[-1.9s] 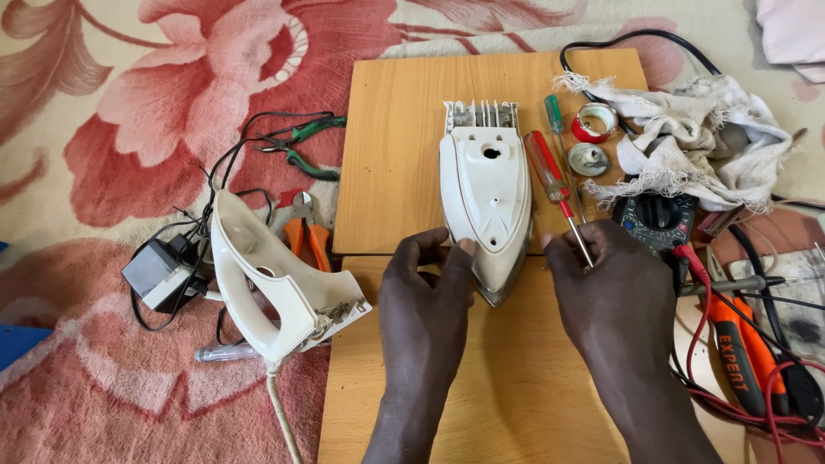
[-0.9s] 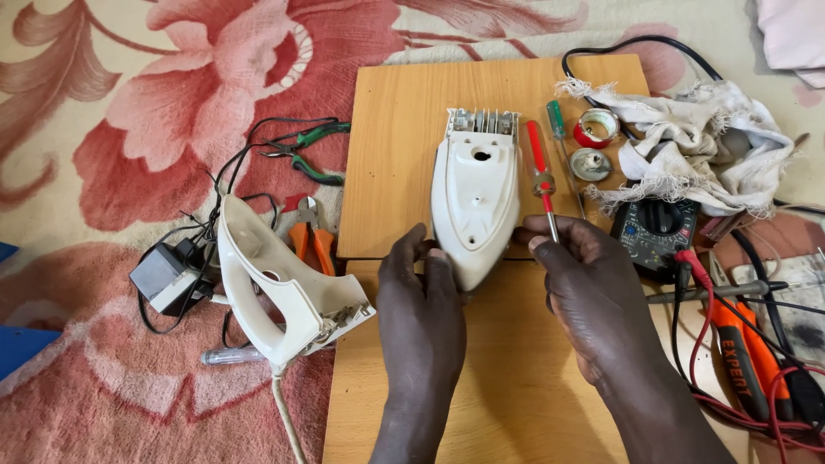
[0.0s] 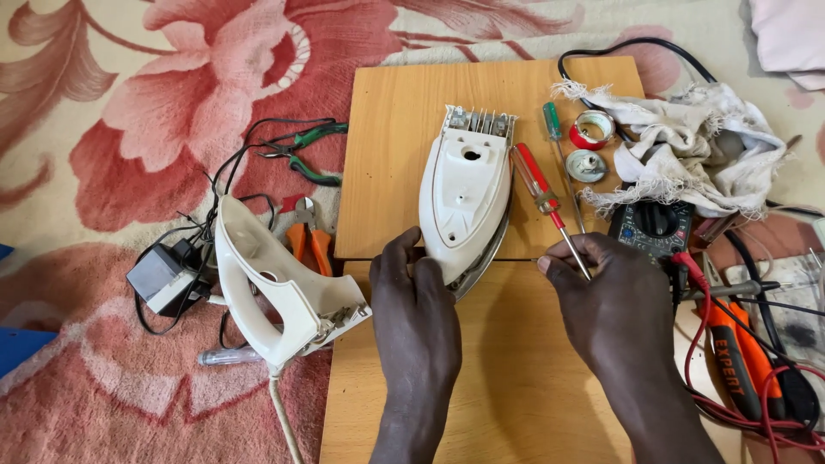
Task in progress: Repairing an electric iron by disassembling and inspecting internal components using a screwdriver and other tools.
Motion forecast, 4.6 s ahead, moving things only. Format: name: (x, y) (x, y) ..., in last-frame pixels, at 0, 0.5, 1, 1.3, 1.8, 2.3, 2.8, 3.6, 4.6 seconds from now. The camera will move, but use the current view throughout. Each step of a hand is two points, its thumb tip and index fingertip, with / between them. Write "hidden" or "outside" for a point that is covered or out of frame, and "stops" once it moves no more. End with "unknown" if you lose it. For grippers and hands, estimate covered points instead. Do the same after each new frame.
red-handled screwdriver: (549, 206) (558, 209) (561, 208) (573, 188) (530, 202) (567, 182) (570, 175) (533, 213) (539, 205)
left hand: (419, 269)/(434, 233) (457, 274)/(400, 213) (438, 275)/(405, 247) (418, 275)/(408, 264) (413, 279)/(395, 265) (412, 287)/(397, 272) (422, 290)/(409, 286) (444, 293)/(416, 284) (379, 222)/(443, 199)
right hand: (544, 260)/(547, 265) (566, 261)/(574, 259) (560, 248)/(570, 260) (576, 233)/(582, 239) (523, 244)/(513, 255) (542, 219)/(543, 220) (556, 211)/(530, 185) (507, 251)/(502, 241) (509, 266)/(511, 242)

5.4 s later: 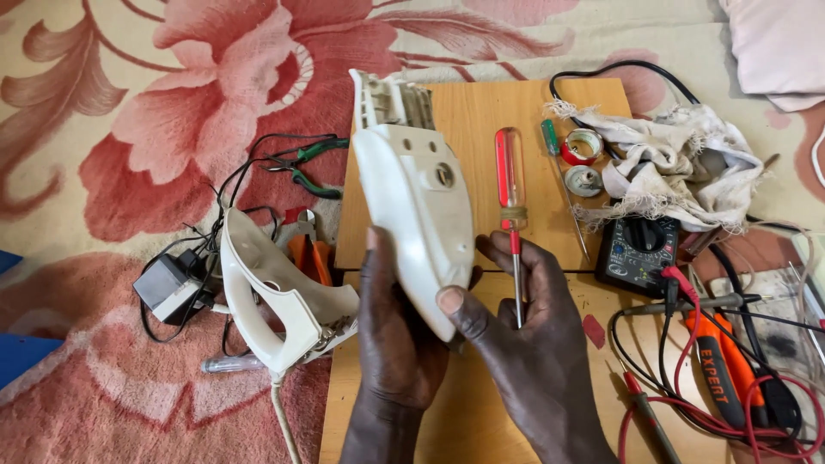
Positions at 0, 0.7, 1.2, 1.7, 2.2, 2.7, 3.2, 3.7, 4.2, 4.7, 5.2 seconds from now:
white iron body with metal soleplate: (415, 209) (460, 215) (447, 224) (427, 223) (432, 222) (431, 222) (437, 228) (446, 234) (424, 234) stops
red-handled screwdriver: (513, 222) (525, 213) (514, 226) (509, 243) (514, 248) (498, 257) (510, 250) (511, 244) (491, 251) stops
left hand: (372, 235)/(432, 206) (401, 235)/(469, 207) (390, 230)/(461, 207) (364, 235)/(421, 204) (375, 235)/(436, 212) (380, 236)/(427, 213) (388, 240)/(420, 214) (392, 234)/(439, 214) (371, 237)/(405, 213) (373, 239)/(409, 212) (433, 241)/(431, 213)
right hand: (453, 296)/(489, 238) (464, 281)/(505, 223) (446, 289)/(494, 240) (434, 314)/(497, 253) (442, 317)/(509, 262) (432, 320)/(499, 279) (436, 311)/(508, 277) (440, 310)/(516, 268) (425, 324)/(494, 273) (430, 326)/(497, 268) (428, 319)/(497, 267)

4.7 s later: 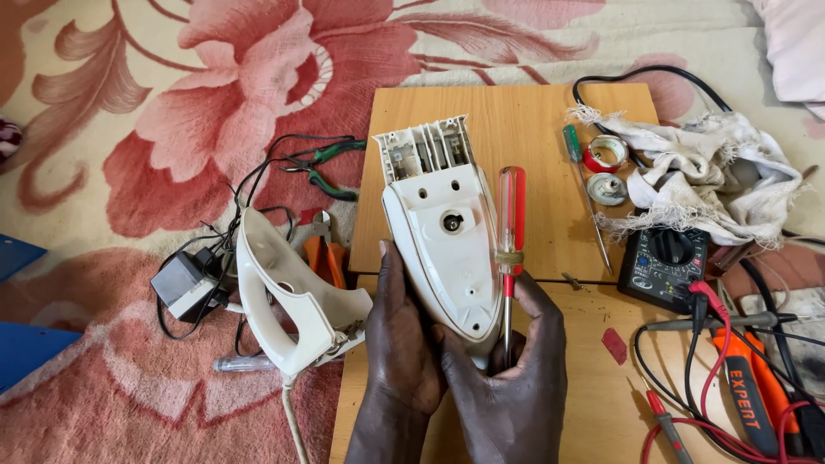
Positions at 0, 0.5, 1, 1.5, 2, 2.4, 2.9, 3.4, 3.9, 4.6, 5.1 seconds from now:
white iron body with metal soleplate: (442, 238) (443, 239) (441, 241) (441, 242) (437, 245) (441, 249) (442, 249) (441, 247) (450, 237) (455, 206) (454, 202)
red-handled screwdriver: (509, 262) (509, 260) (508, 260) (507, 261) (504, 261) (601, 232) (570, 243) (563, 231) (535, 251) (543, 249) (524, 235)
small metal screw: (571, 281) (571, 281) (571, 281) (571, 281) (571, 281) (571, 281) (553, 281) (533, 281) (508, 303) (514, 293) (505, 276)
left hand: (388, 245)/(425, 217) (450, 249)/(447, 219) (468, 261)/(455, 229) (467, 267)/(453, 235) (460, 271)/(446, 254) (462, 270)/(444, 234) (463, 274)/(447, 234) (465, 269)/(448, 233) (475, 261)/(457, 224) (484, 226)/(463, 194) (489, 225)/(456, 193)
right hand: (444, 335)/(515, 278) (442, 328)/(515, 277) (442, 327)/(512, 277) (442, 329)/(513, 278) (451, 326)/(512, 277) (594, 277)/(591, 275) (576, 282)/(582, 277) (533, 291)/(545, 293) (523, 305)/(516, 297) (531, 303)/(521, 296) (520, 282)/(514, 276)

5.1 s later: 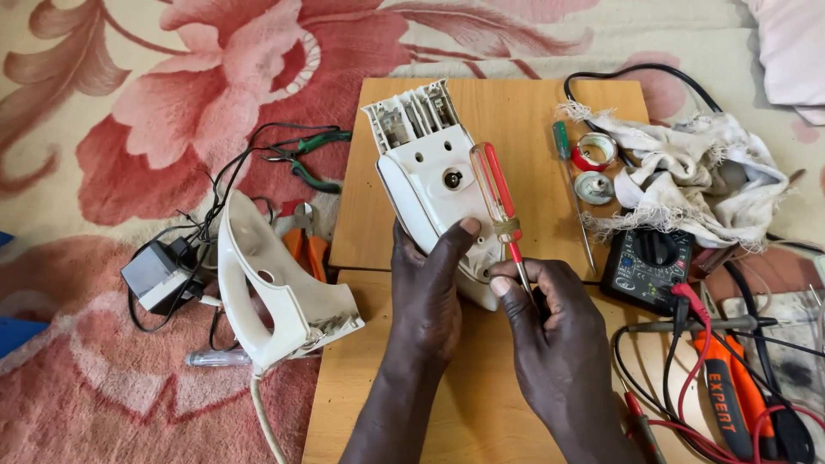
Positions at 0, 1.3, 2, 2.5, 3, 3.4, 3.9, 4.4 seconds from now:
red-handled screwdriver: (508, 232) (629, 190) (680, 260) (678, 271) (671, 279) (665, 296) (647, 313) (659, 283)
right hand: (502, 280)/(497, 274) (607, 264)/(600, 251) (586, 276)/(594, 250) (584, 278)/(591, 264) (579, 279)/(586, 268) (573, 288)/(582, 282) (561, 292)/(549, 278) (564, 278)/(566, 265)

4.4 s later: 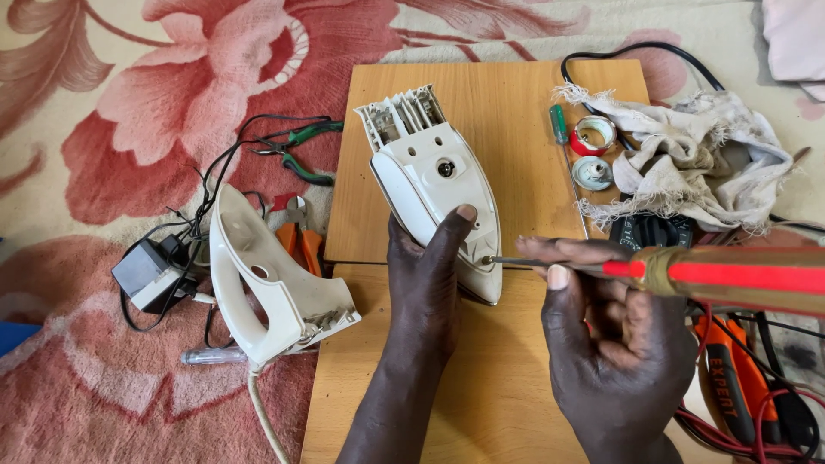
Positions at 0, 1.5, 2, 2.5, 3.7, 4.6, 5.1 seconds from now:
red-handled screwdriver: (659, 271) (664, 249) (655, 267) (651, 274) (655, 252) (675, 255) (651, 265)
right hand: (560, 268)/(562, 254) (558, 256)/(565, 214) (556, 265)/(555, 216) (542, 271)/(539, 238) (543, 249)/(544, 239) (559, 260)/(556, 228) (547, 263)/(541, 235)

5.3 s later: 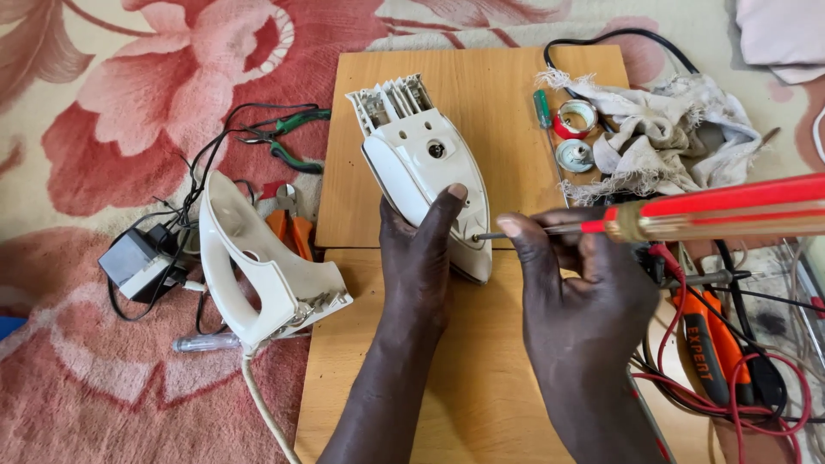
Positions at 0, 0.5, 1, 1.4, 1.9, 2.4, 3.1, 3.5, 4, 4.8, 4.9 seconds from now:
red-handled screwdriver: (628, 222) (628, 210) (673, 202) (622, 206) (613, 206) (603, 208) (627, 199) (612, 215) (576, 176) (511, 203) (512, 203)
small metal screw: (476, 237) (477, 238) (476, 238) (476, 238) (475, 238) (477, 239) (478, 237) (475, 238) (470, 254) (462, 252) (462, 252)
left hand: (457, 187)/(421, 158) (456, 189)/(421, 160) (456, 188)/(422, 158) (456, 189)/(426, 157) (456, 188)/(424, 157) (454, 189)/(424, 163) (456, 188)/(426, 160) (456, 187)/(430, 156) (458, 199)/(444, 162) (375, 184)/(416, 160) (375, 184)/(420, 158)
right hand: (513, 220)/(536, 229) (522, 224)/(538, 193) (565, 219)/(562, 192) (541, 229)/(535, 186) (540, 231)/(550, 165) (532, 231)/(536, 175) (530, 229)/(530, 207) (513, 225)/(521, 222) (548, 224)/(533, 208) (488, 260)/(499, 215) (488, 260)/(497, 215)

